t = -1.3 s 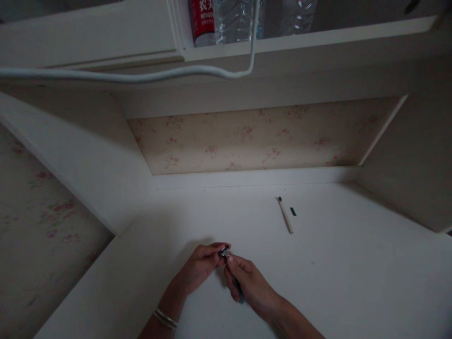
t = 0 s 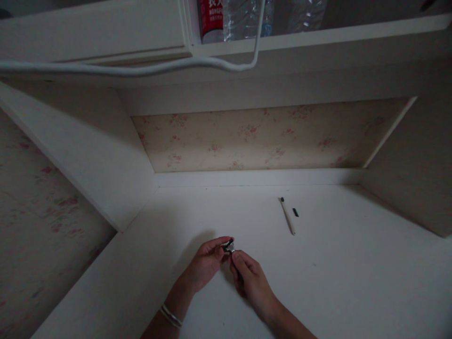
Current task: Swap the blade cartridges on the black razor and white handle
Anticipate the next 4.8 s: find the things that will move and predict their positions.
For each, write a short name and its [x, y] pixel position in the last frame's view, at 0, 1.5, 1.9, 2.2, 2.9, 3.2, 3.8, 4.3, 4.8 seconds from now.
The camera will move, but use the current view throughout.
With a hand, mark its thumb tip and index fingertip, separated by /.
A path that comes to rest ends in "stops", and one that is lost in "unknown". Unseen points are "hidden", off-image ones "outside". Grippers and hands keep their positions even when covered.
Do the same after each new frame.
black razor handle: [237, 270] [237, 267] [235, 268] [236, 266] [235, 269] [235, 268] [237, 260] stops
dark green blade cartridge: [227, 245] [226, 250] [225, 252] [226, 249] [224, 255] [224, 253] [225, 247] stops
left hand: [224, 250]/[228, 239] [221, 257]/[228, 246] [220, 260]/[228, 250] [221, 257]/[226, 247] [220, 262]/[228, 256] [218, 262]/[226, 251] [222, 254]/[226, 245] [224, 255]/[229, 248] [223, 254]/[228, 245]
right hand: [234, 253]/[231, 267] [233, 257]/[229, 274] [231, 261]/[227, 276] [232, 258]/[225, 270] [231, 262]/[228, 281] [233, 259]/[228, 281] [233, 259]/[225, 258] [234, 255]/[230, 270] [234, 255]/[228, 267]

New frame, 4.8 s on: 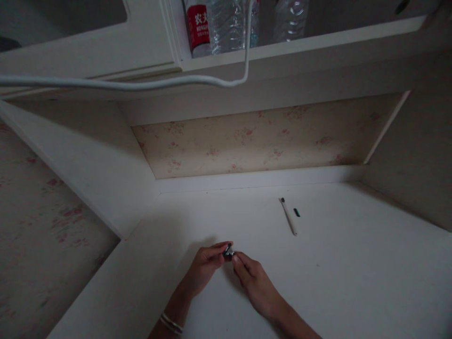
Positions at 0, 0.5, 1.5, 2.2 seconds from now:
black razor handle: [238, 260] [240, 256] [251, 241] [280, 209]
dark green blade cartridge: [227, 250] [230, 244] [244, 227] [274, 201]
left hand: [223, 258]/[228, 248] [225, 251]/[228, 241] [227, 248]/[228, 237] [230, 251]/[234, 248]
right hand: [233, 257]/[229, 270] [235, 253]/[230, 253] [248, 242]/[246, 234] [278, 211]/[280, 212]

